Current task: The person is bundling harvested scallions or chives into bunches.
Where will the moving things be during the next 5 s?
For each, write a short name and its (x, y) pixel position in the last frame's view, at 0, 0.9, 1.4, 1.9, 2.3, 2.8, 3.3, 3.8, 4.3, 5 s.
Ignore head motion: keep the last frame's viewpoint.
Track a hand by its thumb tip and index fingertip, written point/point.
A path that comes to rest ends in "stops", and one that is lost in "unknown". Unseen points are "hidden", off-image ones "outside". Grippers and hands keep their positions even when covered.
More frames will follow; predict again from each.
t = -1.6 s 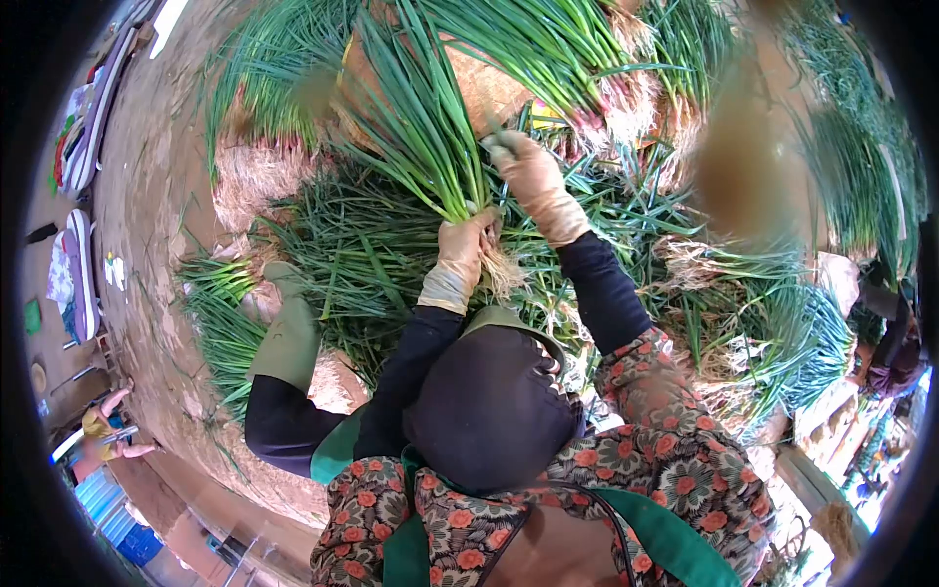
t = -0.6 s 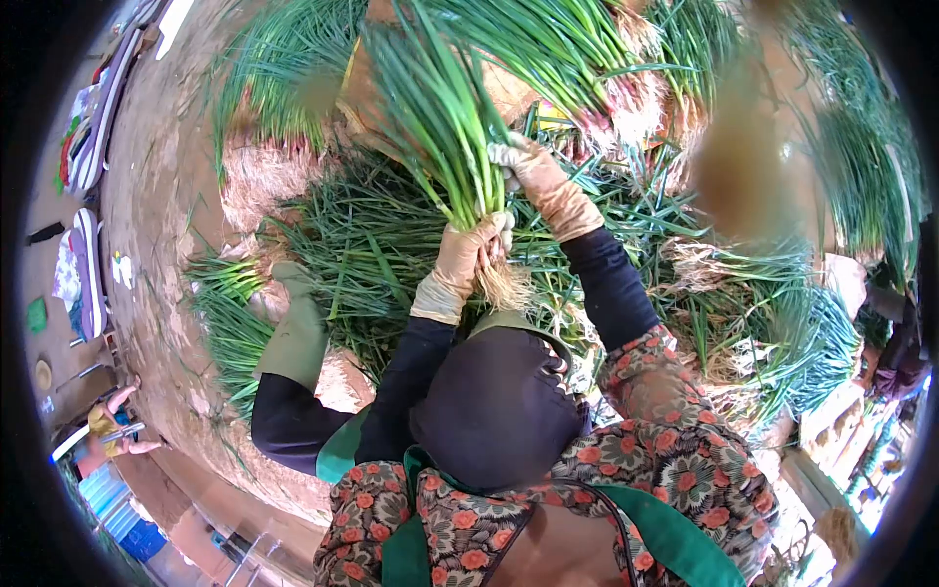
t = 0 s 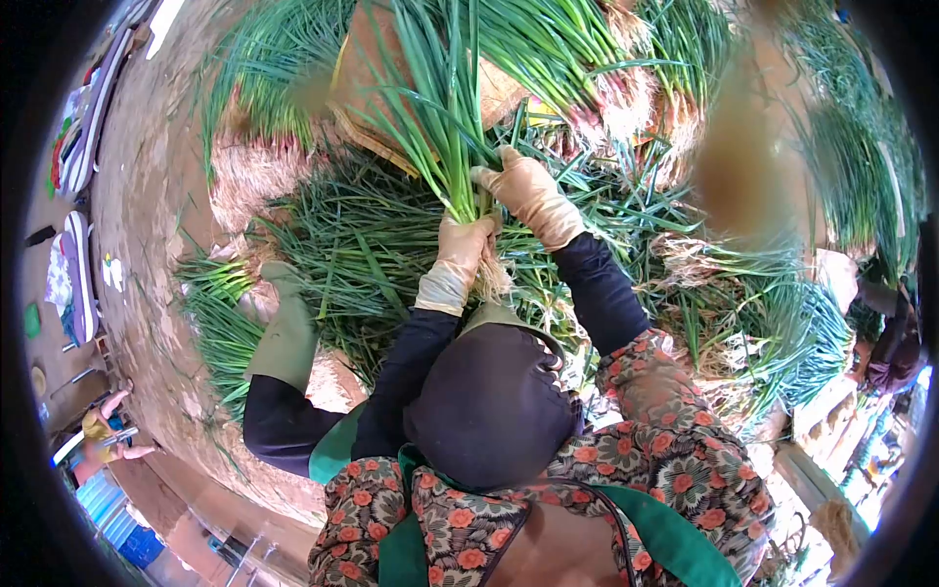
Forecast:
bunch of green scallions: (445, 147) (445, 144) (441, 154) (403, 151) (420, 127) (435, 142) (436, 149) (410, 135) (423, 149) (437, 157)
left hand: (497, 217)/(493, 213) (468, 202)/(476, 217) (493, 223)/(493, 224) (407, 216)/(426, 207) (459, 161)/(475, 153) (481, 181)/(489, 186) (466, 186)/(481, 189) (447, 171)/(455, 170) (473, 188)/(477, 191) (470, 200)/(484, 202)
right hand: (483, 166)/(495, 159) (495, 177)/(485, 180) (475, 182)/(494, 167) (490, 177)/(490, 173) (566, 123)/(581, 115) (507, 185)/(503, 184) (522, 134)/(511, 140) (536, 167)/(539, 156) (507, 229)/(496, 212) (478, 162)/(471, 164)

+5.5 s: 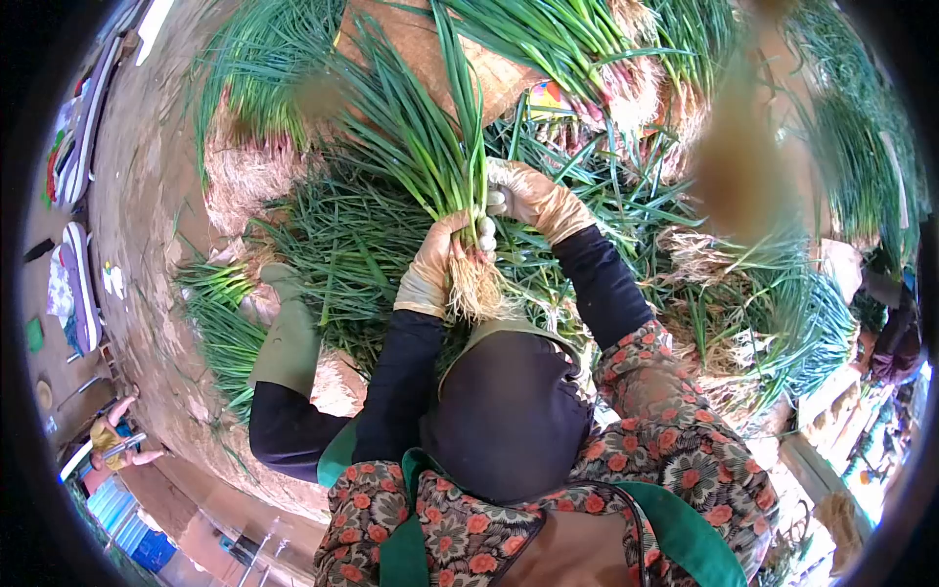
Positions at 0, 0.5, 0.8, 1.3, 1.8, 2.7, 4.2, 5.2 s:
bunch of green scallions: (443, 161) (425, 166) (355, 137) (432, 130) (436, 147) (436, 157) (425, 174) (429, 179)
left hand: (469, 206)/(490, 211) (482, 206)/(483, 214) (409, 172)/(421, 165) (492, 175)/(494, 170) (488, 189)/(486, 192) (497, 207)/(499, 208) (462, 214)/(474, 220) (479, 225)/(489, 235)
right hand: (481, 168)/(471, 171) (485, 187)/(491, 172) (532, 217)/(535, 197) (540, 105)/(550, 109) (507, 161)/(512, 164) (510, 152)/(507, 176) (468, 167)/(456, 180) (472, 182)/(480, 193)

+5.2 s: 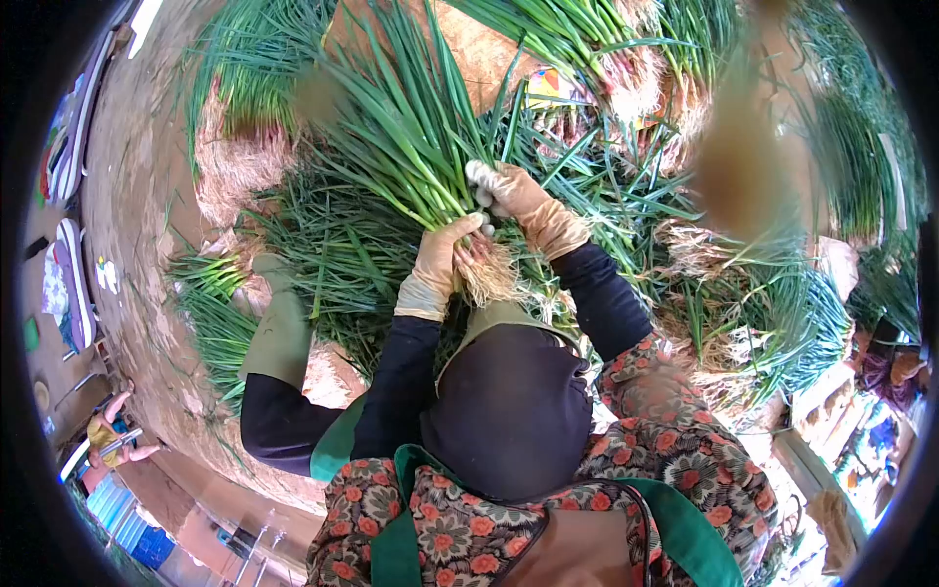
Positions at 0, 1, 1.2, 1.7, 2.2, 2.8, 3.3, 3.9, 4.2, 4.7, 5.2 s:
bunch of green scallions: (423, 169) (415, 167) (385, 144) (422, 132) (435, 148) (428, 155) (420, 155) (411, 135) (420, 130) (382, 125) (432, 140)
single green scallion: hidden hidden hidden hidden (511, 83) (513, 83) (513, 83) (506, 64) (472, 101) hidden hidden
left hand: (474, 216)/(484, 226) (454, 222)/(463, 215) (404, 200)/(438, 184) (475, 173)/(491, 172) (488, 197)/(488, 199) (456, 205)/(475, 208) (459, 202)/(475, 202) (443, 180)/(467, 170) (466, 179)/(476, 171) (422, 184)/(440, 168) (483, 192)/(490, 198)
right hand: (467, 172)/(475, 183) (542, 162)/(537, 150) (549, 230)/(548, 209) (536, 158)/(545, 149) (482, 138)/(490, 135) (472, 150)/(462, 161) (461, 165)/(466, 167) (523, 139)/(540, 137) (511, 211)/(502, 189) (564, 120)/(574, 100) (497, 145)/(495, 143)

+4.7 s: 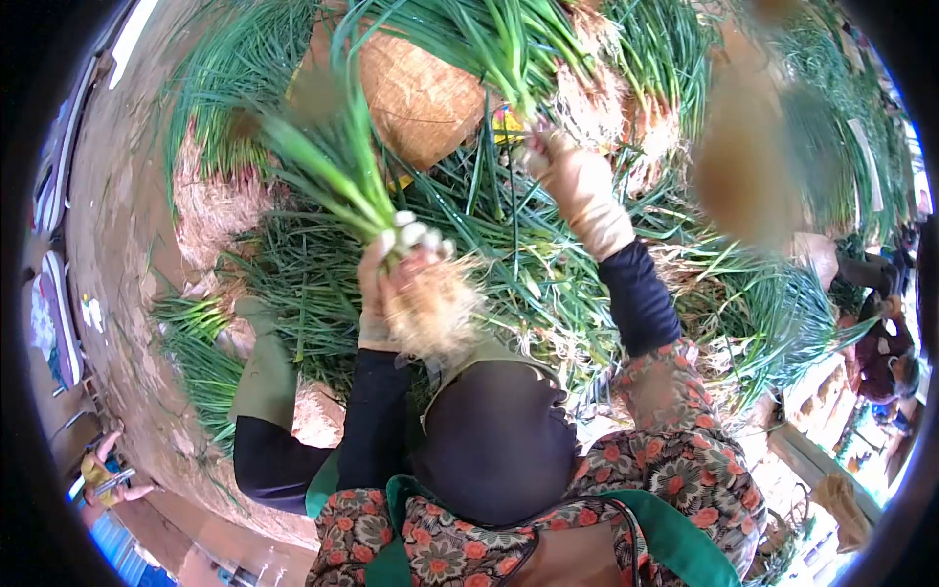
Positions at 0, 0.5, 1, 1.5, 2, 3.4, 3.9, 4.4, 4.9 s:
bunch of green scallions: (349, 179) (399, 187) (395, 193) (402, 199) (395, 203) (387, 210) (343, 180) (369, 166) (377, 172)
small clump of scallions: hidden hidden hidden hidden hidden hidden hidden (502, 64) (519, 77)
left hand: (391, 235)/(407, 217) (451, 235)/(459, 241) (435, 231)/(452, 233) (423, 246)/(454, 228) (439, 243)/(444, 243) (421, 256)/(437, 252) (380, 242)/(402, 204) (399, 217)/(432, 199) (403, 225)/(433, 219)
right hand: (526, 157)/(535, 137) (462, 187)/(461, 184) (501, 163)/(493, 172) (457, 190)/(439, 200) (446, 205)/(450, 195) (436, 226)/(437, 234) (493, 232)/(493, 215) (520, 136)/(509, 126) (578, 127)/(588, 126)

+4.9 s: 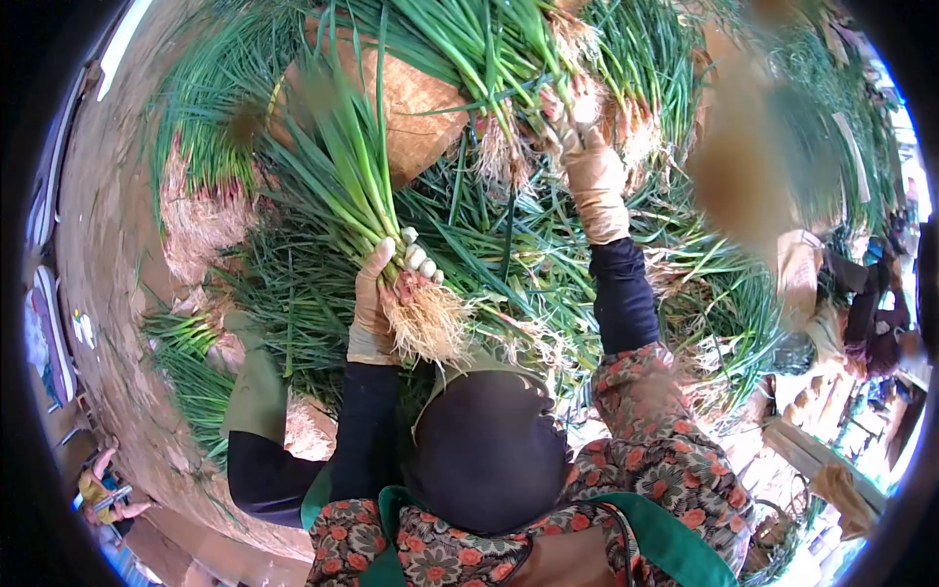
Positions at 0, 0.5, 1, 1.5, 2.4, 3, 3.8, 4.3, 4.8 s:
bunch of green scallions: (357, 188) (369, 198) (375, 209) (370, 209) (359, 219) (358, 200) (386, 180) (337, 175) (346, 172)
left hand: (384, 240)/(413, 232) (410, 241)/(425, 239) (405, 250)/(422, 249) (393, 254)/(416, 253) (374, 257)/(412, 235) (385, 242)/(418, 234) (401, 238)/(426, 227) (361, 236)/(401, 202) (372, 226)/(402, 198)
right hand: (557, 135)/(568, 133) (461, 293)/(446, 270) (429, 194)/(423, 200) (464, 160)/(444, 174) (452, 185)/(460, 177) (421, 217)/(413, 234) (439, 179)/(426, 196) (506, 92)/(514, 88) (492, 250)/(478, 227)

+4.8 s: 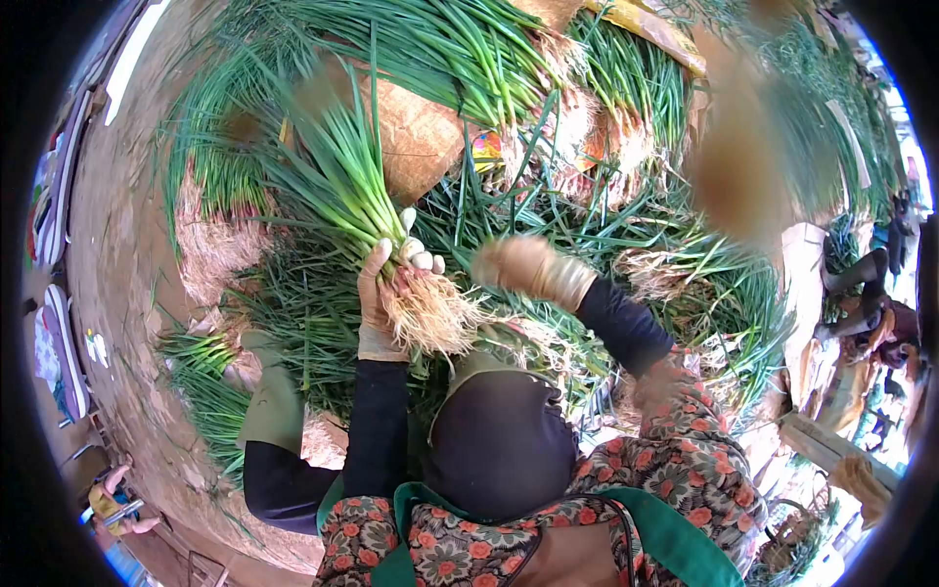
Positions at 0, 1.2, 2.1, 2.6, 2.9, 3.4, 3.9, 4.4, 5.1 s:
bunch of green scallions: (357, 194) (384, 222) (348, 231) (365, 226) (362, 220) (356, 204) (369, 200) (358, 200) (384, 222)
left hand: (382, 242)/(408, 216) (424, 261)/(435, 252) (350, 284)/(378, 274) (375, 260)/(417, 240) (368, 268)/(403, 254) (365, 256)/(392, 238) (391, 241)/(418, 229) (375, 253)/(408, 232) (404, 258)/(434, 246)
right hand: (496, 262)/(482, 241) (456, 212)/(450, 212) (409, 257)/(411, 264) (414, 211)/(397, 230) (406, 247)/(412, 251) (479, 201)/(483, 186) (506, 159)/(504, 146) (538, 86)/(548, 89) (483, 244)/(474, 253)

